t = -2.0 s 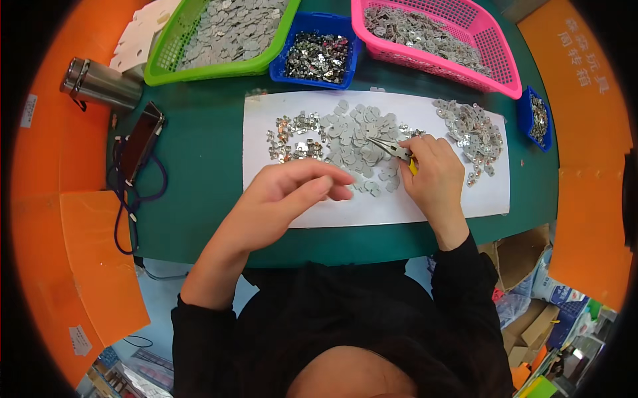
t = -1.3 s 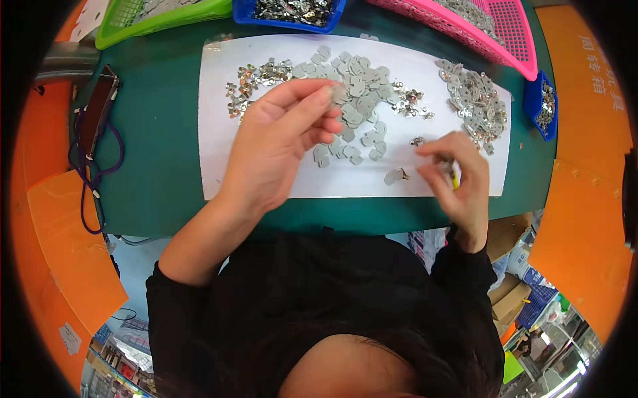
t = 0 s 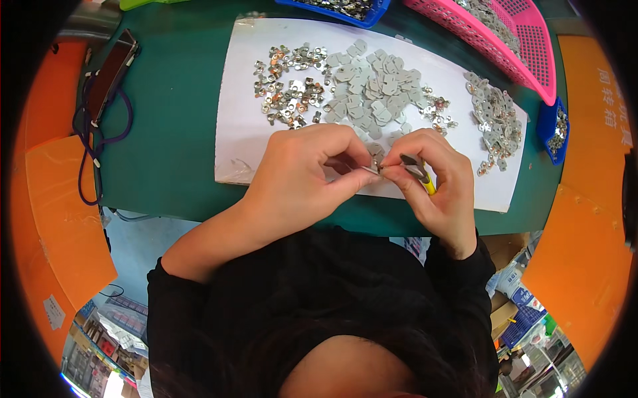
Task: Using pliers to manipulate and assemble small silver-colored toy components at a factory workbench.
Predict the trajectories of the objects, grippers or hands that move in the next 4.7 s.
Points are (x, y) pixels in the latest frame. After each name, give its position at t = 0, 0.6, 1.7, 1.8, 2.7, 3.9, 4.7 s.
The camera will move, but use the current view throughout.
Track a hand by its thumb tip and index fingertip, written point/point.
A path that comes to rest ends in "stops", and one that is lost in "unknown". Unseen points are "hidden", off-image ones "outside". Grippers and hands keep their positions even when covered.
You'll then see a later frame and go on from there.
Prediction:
yellow-handled needle-nose pliers: (419, 171) (411, 175) (425, 174) (412, 166) (377, 158) (382, 167) (396, 176)
small flat grey plate: (370, 170) (361, 177) (353, 171) (347, 165) (345, 143) (336, 138) (345, 177)
small silver metal clip: (378, 165) (369, 169) (365, 166) (357, 163) (346, 150) hidden hidden
left hand: (368, 168)/(360, 159) (356, 187)/(370, 104) (342, 170)/(357, 152) (340, 167)/(354, 151) (338, 148)/(345, 144) (334, 129)/(335, 153) (335, 168)/(326, 174)
right hand: (393, 168)/(396, 162) (382, 172)/(388, 164) (372, 182)/(382, 161) (376, 179)/(398, 146) (361, 168)/(378, 158) (395, 159)/(416, 140) (401, 188)/(413, 177)

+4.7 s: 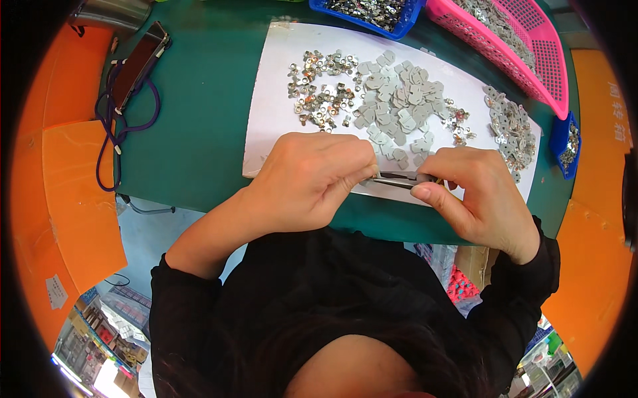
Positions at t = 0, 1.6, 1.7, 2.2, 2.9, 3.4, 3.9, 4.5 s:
yellow-handled needle-nose pliers: (419, 180) (418, 186) (418, 186) (389, 207) (335, 139) (357, 133) (374, 123) (387, 108)
small flat grey plate: (373, 178) (368, 189) (368, 189) (326, 161) (266, 126) (267, 116) (301, 135) (321, 141)
small silver metal clip: hidden hidden hidden hidden (272, 117) (266, 105) (293, 117) (326, 134)
left hand: (364, 168)/(355, 174) (361, 179)/(359, 185) (361, 179)/(358, 185) (344, 211)/(335, 207) (249, 112)/(267, 132) (251, 112)/(268, 120) (293, 138)/(301, 133) (318, 146)/(322, 131)
right hand: (424, 192)/(434, 183) (416, 199)/(445, 191) (415, 199)/(446, 191) (395, 220)/(420, 206) (354, 145)/(341, 127) (365, 135)/(352, 118) (358, 133)/(358, 119) (356, 120)/(362, 121)

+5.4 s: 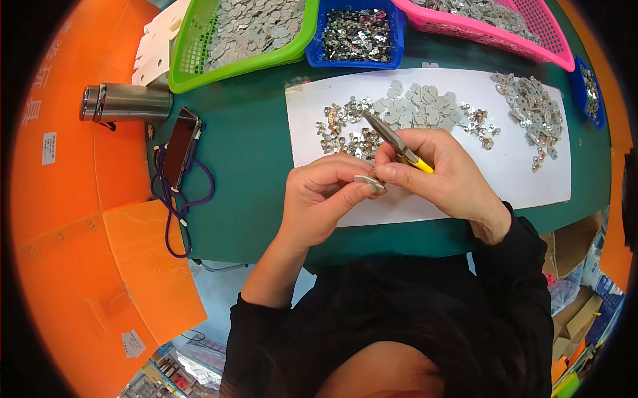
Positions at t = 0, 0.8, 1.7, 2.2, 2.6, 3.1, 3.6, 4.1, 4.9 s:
yellow-handled needle-nose pliers: (403, 150) (396, 139) (411, 164) (403, 181) (400, 192) (398, 174) (395, 210) (402, 191) (396, 193)
small flat grey plate: (368, 182) (352, 165) (368, 196) (362, 216) (366, 221) (354, 190) (351, 191) (339, 199) (340, 207)
small silver metal clip: (379, 180) (360, 174) (381, 192) (380, 208) (379, 215) (370, 201) (361, 186) (351, 198) (349, 202)
left hand: (369, 187)/(374, 182) (353, 168)/(353, 168) (367, 196)/(368, 185) (369, 214)/(370, 204) (373, 224)/(374, 209) (362, 188)/(359, 177) (357, 184)/(353, 168) (340, 198)/(345, 183) (348, 205)/(342, 192)
right hand: (379, 171)/(385, 173) (395, 152)/(397, 137) (390, 187)/(393, 184) (391, 214)/(393, 194) (394, 215)/(393, 196) (390, 187)/(385, 170) (383, 191)/(376, 174) (410, 190)/(407, 156) (409, 200)/(404, 165)

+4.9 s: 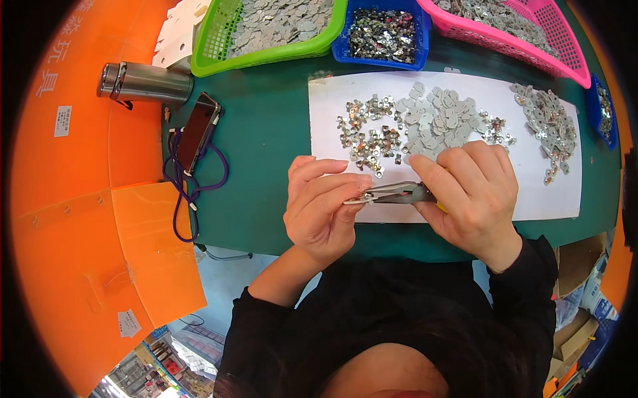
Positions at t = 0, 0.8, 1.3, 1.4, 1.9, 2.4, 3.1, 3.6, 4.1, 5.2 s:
yellow-handled needle-nose pliers: (413, 192) (416, 198) (417, 194) (416, 192) (411, 194) (410, 193) (426, 200) (416, 209) (410, 208) (416, 188)
small flat grey plate: (357, 201) (365, 206) (367, 202) (367, 200) (353, 193) (343, 189) (359, 185) (365, 199) (362, 190) (371, 171)
small silver metal clip: (367, 196) (370, 196) (373, 192) (372, 190) (363, 193) (355, 190) (370, 186) (374, 199) (373, 192) hidden
left hand: (365, 199)/(360, 186) (359, 196)/(361, 183) (361, 194)/(358, 179) (358, 192)/(359, 178) (365, 189)/(365, 184) (342, 187)/(353, 185) (363, 184)/(369, 179) (374, 195)/(373, 188) (363, 184)/(365, 188) (373, 173)/(376, 182)
right hand: (424, 201)/(423, 164) (439, 209)/(432, 169) (444, 201)/(436, 161) (446, 198)/(438, 161) (421, 204)/(425, 182) (413, 202)/(419, 181) (419, 211)/(437, 197) (414, 224)/(424, 242) (402, 227)/(423, 228) (414, 200)/(437, 203)

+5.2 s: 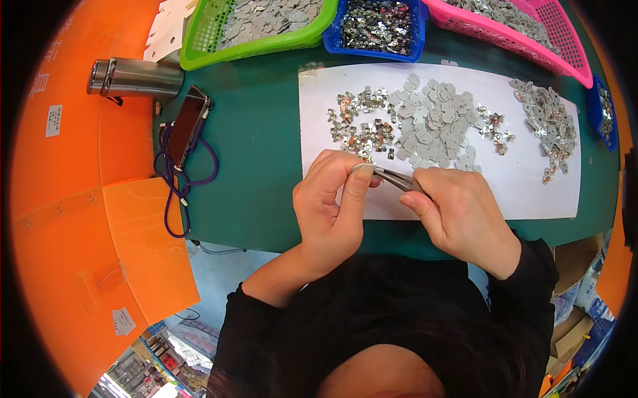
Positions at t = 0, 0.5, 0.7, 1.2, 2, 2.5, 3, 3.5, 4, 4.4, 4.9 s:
yellow-handled needle-nose pliers: (411, 184) (414, 192) (428, 192) (540, 137) (512, 148) (510, 149) (512, 147) (500, 140) (492, 135) (490, 130) (495, 165)
small flat grey plate: (363, 166) (371, 178) (387, 175) hidden hidden hidden hidden hidden hidden hidden hidden
small flat grey plate: hidden hidden hidden hidden hidden hidden (418, 162) (434, 171) (443, 157) (434, 166) (422, 180)
small interlocked silver metal clips: hidden hidden hidden hidden hidden hidden (491, 146) (476, 140) (463, 146) (455, 145) (446, 159)
left hand: (366, 168)/(369, 177) (377, 175)/(377, 181) (392, 173)/(389, 180) (378, 159)/(386, 131) (349, 157)/(356, 146) (414, 174)/(418, 160) (414, 168)/(417, 154) (431, 171)/(433, 140) (441, 156)/(446, 139) (445, 155)/(449, 140) (431, 155)/(438, 171)
right hand: (409, 197)/(432, 200) (415, 202)/(435, 194) (421, 209)/(441, 200) (532, 157)/(536, 163) (505, 153)/(517, 144) (502, 153)/(512, 147) (502, 152)/(511, 145) (488, 148)/(492, 146) (469, 148)/(468, 147) (466, 149)/(462, 151) (462, 162)/(469, 156)

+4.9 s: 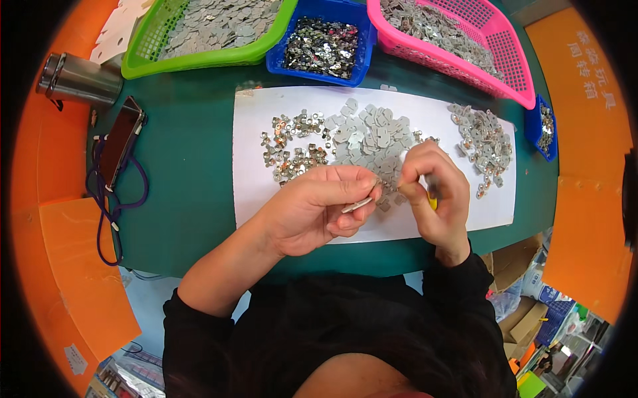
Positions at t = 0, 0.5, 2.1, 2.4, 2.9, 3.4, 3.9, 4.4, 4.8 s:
yellow-handled needle-nose pliers: (431, 186) (418, 171) (417, 159) (417, 168) (415, 168) (420, 179) (424, 180) (425, 164) (415, 159)
small flat grey plate: (357, 205) (362, 210) (357, 205) (359, 211) (360, 214) (357, 209) (353, 192) (364, 200) (364, 211)
small interlocked silver metal clips: (382, 183) (388, 180) (386, 175) (393, 181) (396, 190) (383, 195) (369, 174) (382, 177) (384, 190)
left hand: (366, 180)/(373, 195) (377, 184)/(380, 191) (371, 178)/(374, 188) (373, 187)/(376, 195) (374, 187)/(377, 195) (371, 181)/(375, 193) (365, 169)/(371, 182) (369, 175)/(372, 175) (372, 193)/(375, 186)
right hand: (397, 185)/(404, 179) (388, 192)/(387, 176) (398, 179)/(397, 173) (390, 190)/(388, 179) (395, 191)/(390, 183) (384, 205)/(391, 189) (415, 182)/(415, 170) (386, 186)/(390, 168) (387, 183)/(381, 174)

